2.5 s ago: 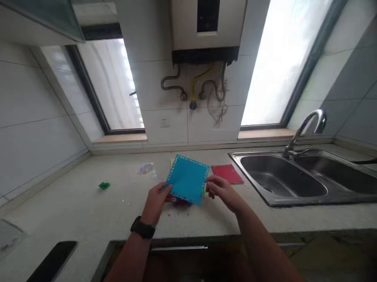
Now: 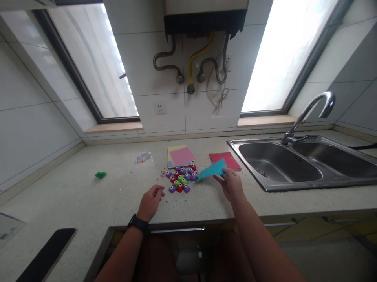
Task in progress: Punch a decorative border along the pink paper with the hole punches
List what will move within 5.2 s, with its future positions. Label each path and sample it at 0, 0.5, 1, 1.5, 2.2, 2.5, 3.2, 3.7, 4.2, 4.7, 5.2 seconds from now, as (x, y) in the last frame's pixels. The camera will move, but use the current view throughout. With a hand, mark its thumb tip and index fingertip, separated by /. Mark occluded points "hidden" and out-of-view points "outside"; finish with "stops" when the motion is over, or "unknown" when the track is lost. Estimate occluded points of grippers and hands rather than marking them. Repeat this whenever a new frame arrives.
blue paper with punched border: (213, 170) (199, 193) (190, 195) (190, 189) (187, 192) (186, 191) (186, 175) (189, 137) (189, 124) (191, 116) (193, 114)
left hand: (162, 190)/(164, 189) (175, 189)/(185, 187) (179, 193)/(180, 190) (176, 195)/(177, 194) (172, 197)/(172, 198) (170, 196)/(171, 198) (171, 183)/(170, 184) (171, 146)/(170, 146) (169, 134)/(168, 135) (170, 127)/(170, 128) (169, 124)/(170, 124)
right hand: (223, 168)/(222, 171) (218, 192)/(214, 194) (203, 195)/(203, 195) (203, 191)/(202, 190) (203, 192)/(205, 196) (203, 192)/(204, 195) (204, 174)/(204, 175) (208, 138)/(208, 140) (210, 125)/(210, 127) (212, 117)/(211, 120) (213, 119)/(211, 122)

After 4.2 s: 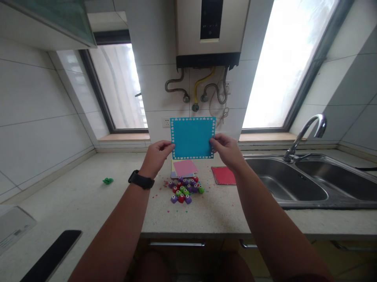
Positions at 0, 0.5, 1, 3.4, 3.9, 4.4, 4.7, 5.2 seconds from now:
blue paper with punched border: (193, 138) (194, 132) (196, 131) (223, 174) (228, 174) stops
stack of pink and pastel papers: (184, 168) (184, 168) (184, 168) (184, 168) (183, 162) (181, 160) (180, 149) (178, 145)
left hand: (176, 145)/(175, 146) (177, 140)/(176, 140) (176, 137)/(177, 138) (155, 194)/(157, 193) (171, 165)/(170, 165) (179, 159)/(180, 161) (178, 157)/(178, 153) (173, 153)/(172, 149)
right hand: (210, 140)/(210, 141) (212, 133)/(211, 136) (212, 135)/(211, 137) (223, 168)/(231, 165) (193, 166)/(195, 165) (189, 162)/(190, 162) (189, 157)/(191, 155) (187, 151)/(187, 146)

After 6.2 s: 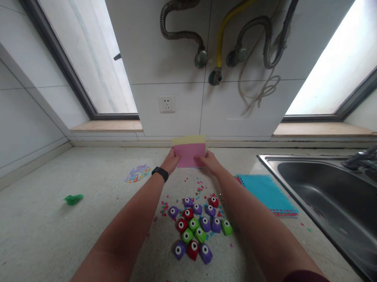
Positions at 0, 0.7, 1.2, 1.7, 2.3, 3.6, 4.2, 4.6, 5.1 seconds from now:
stack of pink and pastel papers: (190, 153) (191, 150) (190, 149) (191, 149) (191, 153) (191, 150) (191, 149) (192, 149) (189, 170)
left hand: (184, 153)/(182, 147) (183, 150)/(185, 146) (184, 151)/(181, 141) (182, 143)/(173, 127) (184, 143)/(188, 131) (186, 135)/(176, 134) (185, 137)/(177, 134) (189, 149)/(182, 140) (181, 172)/(179, 167)
right hand: (197, 157)/(196, 152) (199, 154)/(197, 149) (196, 153)/(198, 144) (195, 151)/(196, 143) (197, 151)/(196, 142) (194, 150)/(196, 141) (194, 149)/(193, 145) (197, 153)/(194, 148) (195, 173)/(191, 170)

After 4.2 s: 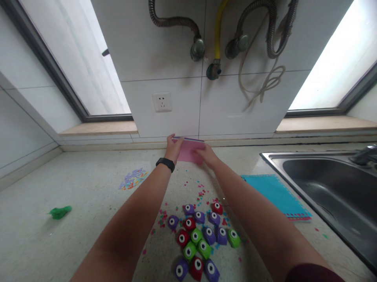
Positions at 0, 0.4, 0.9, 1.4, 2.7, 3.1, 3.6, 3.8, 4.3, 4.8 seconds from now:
stack of pink and pastel papers: (190, 150) (192, 150) (188, 174) (199, 155) (191, 170) (188, 173) stops
bunch of green, red and purple hole punches: (190, 251) (190, 251) (190, 251) (190, 251) (190, 251) (190, 251) (188, 248) (188, 243) (190, 239) (189, 236)
bunch of mostly purple hole punches: (220, 235) (220, 235) (220, 235) (220, 235) (220, 235) (220, 235) (215, 224) (211, 226) stops
left hand: (183, 137)/(174, 135) (187, 150)/(180, 141) (180, 176)/(177, 170) (191, 154)/(190, 149) (182, 157)/(180, 159) (178, 174)/(174, 164) outside/(197, 226) outside/(202, 238) (218, 281)/(206, 239) (214, 274)/(205, 240)
right hand: (193, 150)/(192, 145) (197, 154)/(193, 148) (196, 177)/(191, 174) (206, 156)/(201, 152) (193, 163)/(195, 161) (211, 167)/(211, 167) (215, 238)/(207, 207) (213, 234)/(205, 217) (211, 247)/(208, 228) (211, 242)/(212, 232)

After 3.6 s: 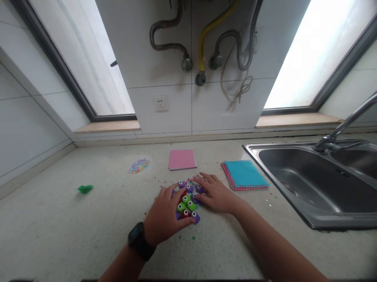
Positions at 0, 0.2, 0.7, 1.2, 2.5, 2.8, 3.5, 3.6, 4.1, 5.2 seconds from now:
bunch of green, red and purple hole punches: (181, 207) (181, 205) (183, 204) (182, 203) (183, 201) (184, 201) (182, 197) (185, 200) (186, 201) hidden
bunch of mostly purple hole punches: (200, 192) (197, 194) (198, 195) (198, 195) (200, 190) (203, 187) (211, 185) (215, 183) (218, 182) (220, 181)
left hand: (193, 220)/(186, 189) (196, 222)/(189, 196) (199, 220)/(192, 198) (197, 218)/(192, 200) (190, 209)/(192, 199) (189, 206)/(191, 195) (184, 199)/(185, 190) (188, 202)/(188, 193) (192, 206)/(194, 191) unknown
right hand: (198, 196)/(194, 180) (197, 194)/(193, 186) (195, 202)/(195, 194) (195, 200)/(198, 196) (197, 194)/(199, 190) (199, 189)/(201, 188) (212, 175)/(210, 180) (217, 170)/(212, 177) (220, 169)/(215, 175) (223, 168)/(219, 172)

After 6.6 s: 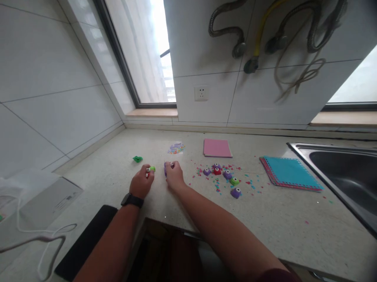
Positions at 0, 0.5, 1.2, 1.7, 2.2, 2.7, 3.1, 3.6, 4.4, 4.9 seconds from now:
bunch of green, red and purple hole punches: (149, 170) (146, 174) (142, 177) stops
bunch of mostly purple hole punches: (168, 168) (156, 169) (164, 175) stops
bunch of red and purple hole punches: (214, 170) (214, 170) (214, 170) (217, 169) (217, 167) (217, 167) (216, 166) (217, 169) (205, 162) (174, 180)
bunch of purple and green hole punches: (234, 183) (234, 183) (234, 183) (225, 173) (227, 172) (235, 171) (239, 171) (244, 169) (253, 172) (221, 181)
left hand: (154, 169)/(153, 167) (152, 175)/(149, 169) (170, 175)/(172, 166) (222, 174)/(221, 161) (225, 174)/(222, 168) (224, 172)/(222, 167) (224, 169)/(220, 166) (226, 175)/(221, 170) (212, 152)/(214, 158) (184, 182)/(182, 181)
right hand: (166, 161)/(168, 166) (155, 170)/(156, 167) (231, 184)/(233, 172) (224, 175)/(228, 172) (227, 176)/(230, 174) (233, 172)/(236, 171) (236, 170)/(239, 170) (240, 168)/(242, 168) (254, 160)/(251, 167) (218, 168)/(217, 172)

